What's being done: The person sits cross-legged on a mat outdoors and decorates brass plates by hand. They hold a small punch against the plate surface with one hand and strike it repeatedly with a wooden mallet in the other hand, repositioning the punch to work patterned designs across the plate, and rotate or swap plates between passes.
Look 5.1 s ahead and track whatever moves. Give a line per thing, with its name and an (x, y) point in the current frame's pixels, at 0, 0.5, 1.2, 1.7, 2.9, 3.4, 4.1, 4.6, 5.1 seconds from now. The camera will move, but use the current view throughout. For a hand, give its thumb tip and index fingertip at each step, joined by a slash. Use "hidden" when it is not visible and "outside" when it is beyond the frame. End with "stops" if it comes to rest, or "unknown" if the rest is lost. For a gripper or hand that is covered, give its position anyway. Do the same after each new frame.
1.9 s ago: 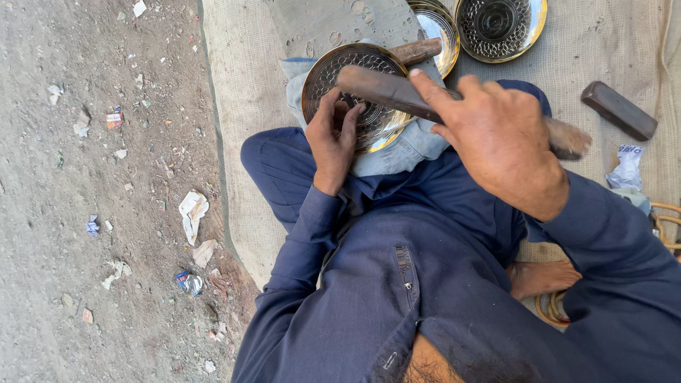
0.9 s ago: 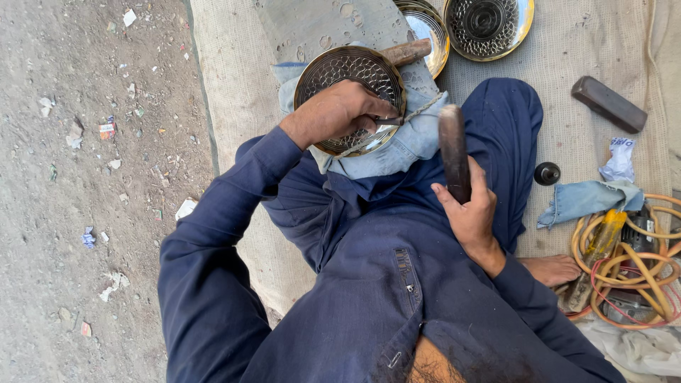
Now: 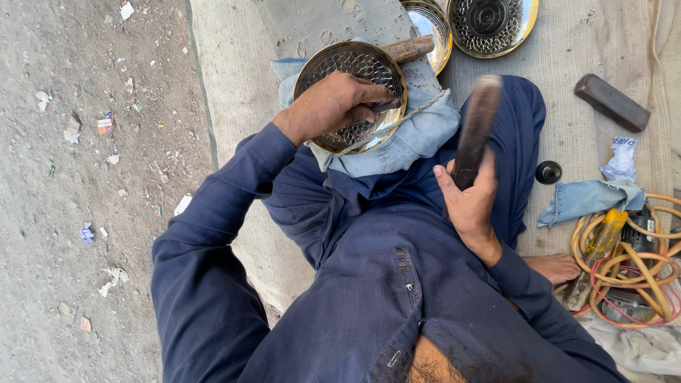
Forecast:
long dark wooden mallet: (472, 144) (442, 113) (437, 106) (409, 103) (484, 120) (473, 88) (457, 75) (452, 62) (470, 99)
small metal punch: (385, 105) (362, 90) (316, 67) (283, 51) (392, 70) (361, 67) (339, 82) (357, 64) (381, 67)
left hand: (374, 120)/(395, 95) (362, 106)/(363, 79) (345, 105)/(328, 89) (297, 54)/(278, 37) (383, 87)/(400, 54) (370, 79)/(369, 46) (357, 80)/(342, 67) (367, 79)/(356, 49) (383, 87)/(388, 52)
right hand: (438, 159)/(468, 135) (435, 137)/(447, 80) (422, 135)/(403, 75) (395, 125)/(401, 93) (466, 138)/(508, 99) (456, 110)/(483, 53) (431, 85)/(396, 43) (444, 86)/(441, 25) (453, 120)/(484, 60)

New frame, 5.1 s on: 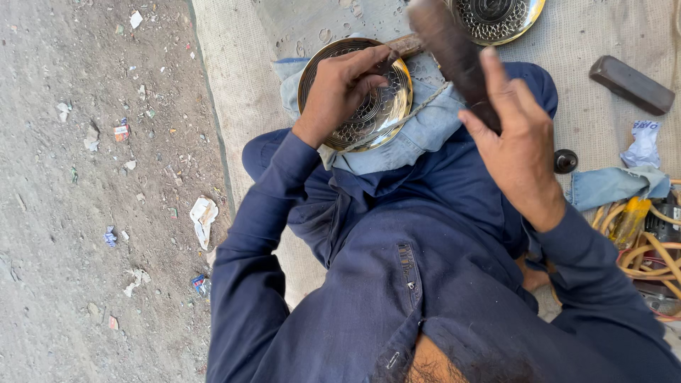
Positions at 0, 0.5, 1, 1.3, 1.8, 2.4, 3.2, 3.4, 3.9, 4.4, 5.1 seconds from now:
long dark wooden mallet: (477, 90) (467, 137) (460, 131) (482, 121) (472, 86) (467, 86) (476, 105) (470, 124) (466, 151) (464, 112) (458, 90)
small metal punch: (383, 62) (396, 79) (400, 81) (395, 76) (361, 69) (338, 84) (383, 67) (393, 77) (399, 97) (381, 73) (358, 72)
left hand: (386, 82)/(390, 45) (387, 96)/(406, 67) (389, 96)/(411, 68) (389, 92)/(404, 59) (372, 80)/(369, 45) (358, 83)/(340, 71) (386, 86)/(390, 52) (387, 95)/(399, 61) (390, 106)/(414, 86) (380, 94)/(385, 61) (370, 87)/(362, 57)
right hand: (460, 112)/(490, 49) (453, 155)/(490, 113) (447, 156)/(478, 111) (450, 148)/(500, 102) (459, 110)/(450, 50) (444, 109)/(414, 53) (450, 131)/(480, 71) (447, 149)/(480, 107) (441, 171)/(476, 139) (444, 135)/(466, 78) (445, 121)/(457, 50)

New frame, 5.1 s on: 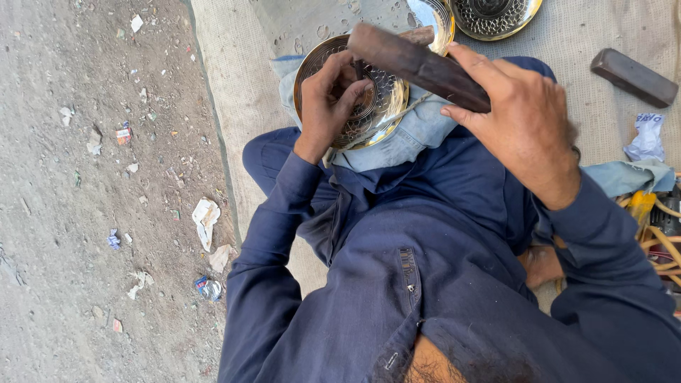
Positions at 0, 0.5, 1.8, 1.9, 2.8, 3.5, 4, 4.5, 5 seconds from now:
long dark wooden mallet: (458, 85) (460, 111) (460, 153) (452, 153) (454, 117) (478, 118) (449, 151) (510, 141) (555, 131)
small metal punch: (358, 69) (377, 72) (395, 102) (392, 100) (371, 77) (384, 86) (388, 102) (202, 76) hidden
left hand: (370, 84)/(361, 54) (382, 92)/(384, 57) (384, 111)/(410, 93) (383, 109)/(408, 90) (374, 98)/(381, 64) (379, 104)/(391, 75) (381, 112)/(403, 91) (218, 69)/(188, 55) (327, 104)/(312, 86)
right hand: (445, 116)/(456, 44) (438, 141)/(465, 81) (446, 173)/(473, 141) (437, 177)/(458, 142) (440, 150)/(459, 94) (444, 147)/(483, 107) (433, 177)/(457, 134) (488, 144)/(505, 130) (552, 125)/(533, 118)

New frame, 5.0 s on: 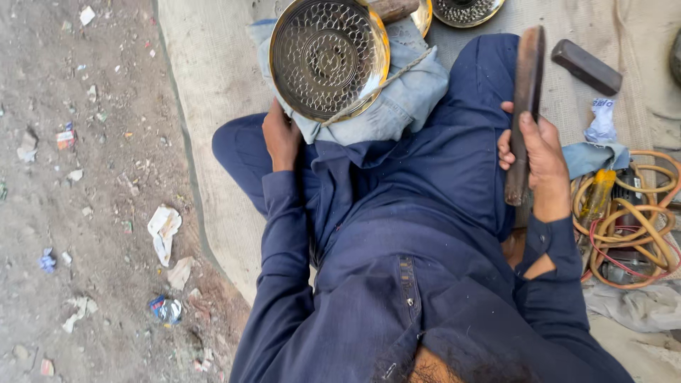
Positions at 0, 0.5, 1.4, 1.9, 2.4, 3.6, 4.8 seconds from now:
long dark wooden mallet: (525, 115) (544, 150) hidden hidden hidden hidden hidden
small round black knob: hidden hidden (549, 138) (420, 65) (345, 30) (363, 47) (329, 11)
left hand: (303, 94)/(287, 76) (307, 105)/(297, 92) (310, 113)/(295, 97) (301, 106)/(291, 93) (309, 98)/(292, 83) (311, 103)/(294, 87) (307, 101)/(293, 89)
right hand: (523, 108)/(503, 105) (544, 146)/(541, 135) (560, 103)/(564, 98) (433, 69)/(430, 52) (342, 50)/(353, 36) (360, 69)/(369, 59) (326, 37)/(332, 22)

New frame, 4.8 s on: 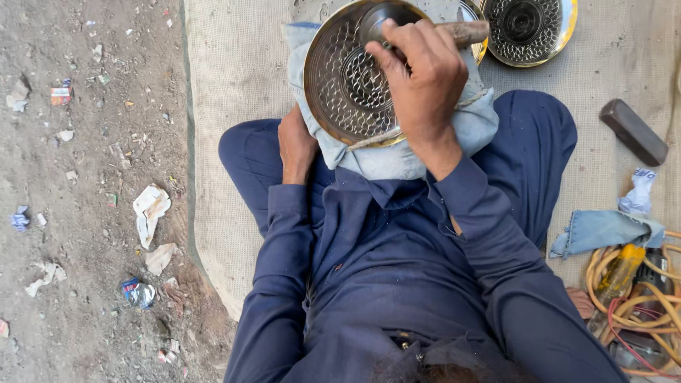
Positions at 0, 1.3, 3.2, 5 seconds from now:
patterned brass plate: (375, 74) (361, 81) (525, 16) (525, 16)
patterned brass plate: (473, 21) (473, 21) (633, 16) (468, 37)
small round black knob: (379, 27) (570, 182) stops
left hand: (327, 109)/(315, 93) (313, 105)/(305, 101) (255, 94)/(241, 84) unknown
right hand: (365, 51)/(377, 36) (396, 46)/(419, 53) outside (583, 12)/(549, 16)

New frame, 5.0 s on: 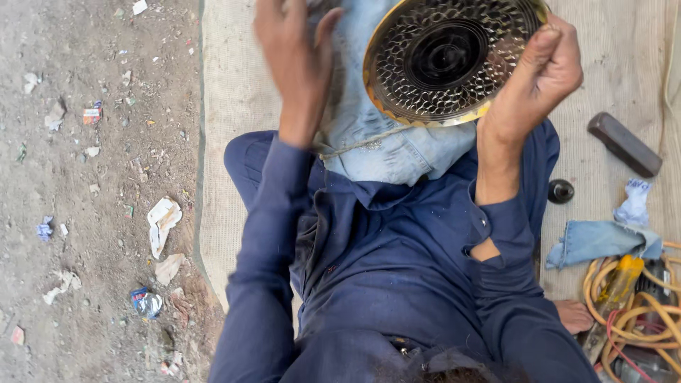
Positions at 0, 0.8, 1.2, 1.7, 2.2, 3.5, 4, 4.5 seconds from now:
long dark wooden mallet: hidden hidden hidden hidden hidden (458, 50) (460, 48) (484, 48)
small metal punch: hidden (366, 149) (312, 137) (282, 121) (347, 45) (349, 76) (367, 82) (362, 81)
patterned brass plate: (452, 55) (371, 84) (382, 91) (379, 95) (379, 95) (381, 110) stops
right hand: (552, 30)/(525, 34) (400, 23)/(401, 13) (422, 50)/(422, 27) (557, 154)/(558, 142) (538, 204)/(551, 188) (424, 37)/(436, 39) (414, 36)/(433, 32) (453, 43)/(472, 27)

